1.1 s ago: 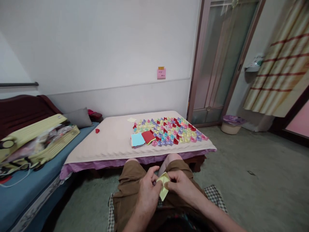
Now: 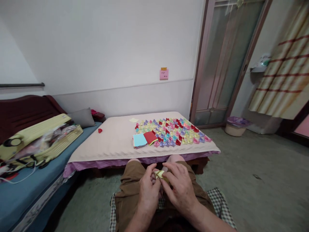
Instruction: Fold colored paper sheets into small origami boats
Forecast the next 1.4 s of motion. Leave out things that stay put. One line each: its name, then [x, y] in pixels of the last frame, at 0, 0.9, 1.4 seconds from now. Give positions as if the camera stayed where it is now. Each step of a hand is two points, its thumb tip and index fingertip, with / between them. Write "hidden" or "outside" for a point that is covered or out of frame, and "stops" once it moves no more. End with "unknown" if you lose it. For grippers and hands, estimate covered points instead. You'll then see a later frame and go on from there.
right hand: [165, 177]/[161, 175] [163, 181]/[161, 185] [168, 167]/[167, 171]

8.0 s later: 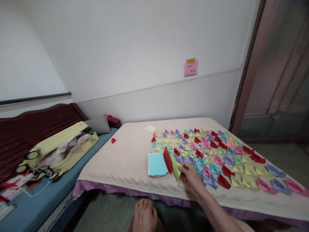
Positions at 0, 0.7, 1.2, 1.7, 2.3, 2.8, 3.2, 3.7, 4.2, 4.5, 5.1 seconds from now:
lime green paper sheet: [176, 168] outside hidden hidden hidden hidden hidden hidden hidden outside outside
red paper sheet: [168, 160] [171, 175] stops
left hand: [150, 205]/[154, 209] outside unknown
right hand: [178, 165]/[178, 168] outside unknown

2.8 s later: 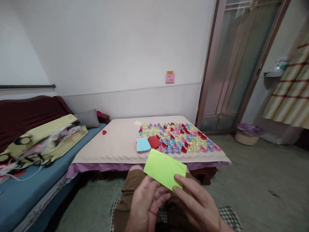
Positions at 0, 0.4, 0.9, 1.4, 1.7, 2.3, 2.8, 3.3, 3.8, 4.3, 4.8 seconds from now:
lime green paper sheet: [165, 169] [163, 176] [161, 173] [162, 174] [161, 174] [159, 174] [155, 169] [166, 180] [165, 173] [164, 174] [163, 174]
left hand: [153, 177]/[160, 170] [159, 181]/[160, 174] [162, 181]/[158, 169] [167, 185]/[161, 172] [167, 185]/[158, 172] [158, 180]/[155, 173] [151, 175]/[148, 168] [149, 190]/[153, 175] [159, 193]/[158, 178] [157, 190]/[160, 189] [156, 189]/[159, 188]
right hand: [185, 196]/[173, 190] [181, 191]/[171, 186] [173, 186]/[172, 190] [172, 179]/[177, 188] [171, 180]/[175, 181] [168, 185]/[171, 177] [169, 183]/[171, 164] [176, 192]/[166, 182] [174, 183]/[175, 191] [171, 180]/[175, 191] [168, 179]/[173, 189]

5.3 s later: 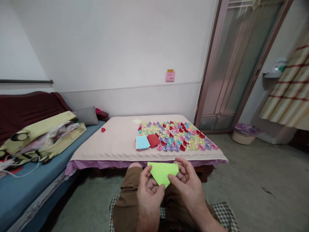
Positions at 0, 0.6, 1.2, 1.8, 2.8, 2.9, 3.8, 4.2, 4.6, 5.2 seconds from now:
lime green paper sheet: [163, 173] [163, 174] [165, 175] [164, 176] [166, 183] [166, 183] [167, 181] [166, 180] [165, 179] [167, 182]
left hand: [163, 182]/[151, 166] [163, 185]/[166, 184] [163, 187]/[165, 182] [165, 186]/[156, 173] [158, 183]/[152, 179] [158, 183]/[153, 176] [153, 181]/[154, 185] [157, 182]/[155, 186] [158, 182]/[155, 178] [160, 184]/[164, 186]
right hand: [169, 173]/[176, 160] [171, 176]/[170, 167] [173, 177]/[177, 173] [170, 177]/[171, 174] [173, 179]/[172, 176] [173, 180]/[171, 177] [176, 181]/[175, 185] [175, 184]/[173, 187] [175, 179]/[173, 176] [176, 178]/[175, 184]

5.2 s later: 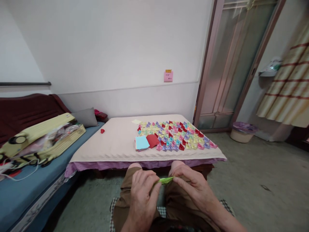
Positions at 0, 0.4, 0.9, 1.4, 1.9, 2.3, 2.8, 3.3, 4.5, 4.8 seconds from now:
lime green paper sheet: [166, 180] [163, 186] [161, 186] [161, 194] [164, 193] [163, 194] [161, 198] [157, 195] [166, 195] [167, 197]
left hand: [158, 183]/[163, 185] [164, 186]/[165, 193] [151, 173]/[150, 179] [152, 173]/[154, 175] [155, 180]/[156, 180] [155, 181]/[158, 180] [154, 185]/[159, 181] [157, 180]/[157, 182] [151, 173]/[157, 177] [157, 180]/[155, 177]
right hand: [174, 177]/[174, 182] [168, 185]/[170, 191] [169, 183]/[170, 190] [162, 190]/[161, 194] [161, 185]/[161, 189] [161, 185]/[160, 189] [158, 185]/[157, 190] [159, 185]/[157, 192] [162, 182]/[164, 189] [162, 184]/[163, 191]

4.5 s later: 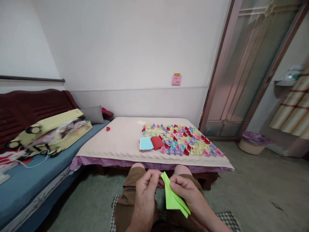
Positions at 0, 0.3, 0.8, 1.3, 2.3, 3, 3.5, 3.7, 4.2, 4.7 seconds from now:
lime green paper sheet: [173, 197] [174, 199] [170, 198] [171, 199] [171, 198] [171, 200] [171, 198] [167, 197] [166, 189] [173, 190]
left hand: [158, 173]/[164, 177] [164, 181]/[162, 177] [160, 182]/[162, 184] [158, 177]/[158, 176] [160, 179]/[161, 185] [158, 183]/[161, 188] [164, 181]/[161, 188] [158, 177]/[160, 185] [160, 176]/[161, 183] [160, 175]/[161, 178]
right hand: [169, 183]/[170, 191] [169, 186]/[170, 192] [166, 186]/[167, 192] [166, 185]/[168, 192] [165, 186]/[167, 193] [164, 187]/[169, 195] [166, 183]/[168, 191] [167, 189]/[166, 187] [172, 191]/[170, 189] [172, 179]/[172, 178]

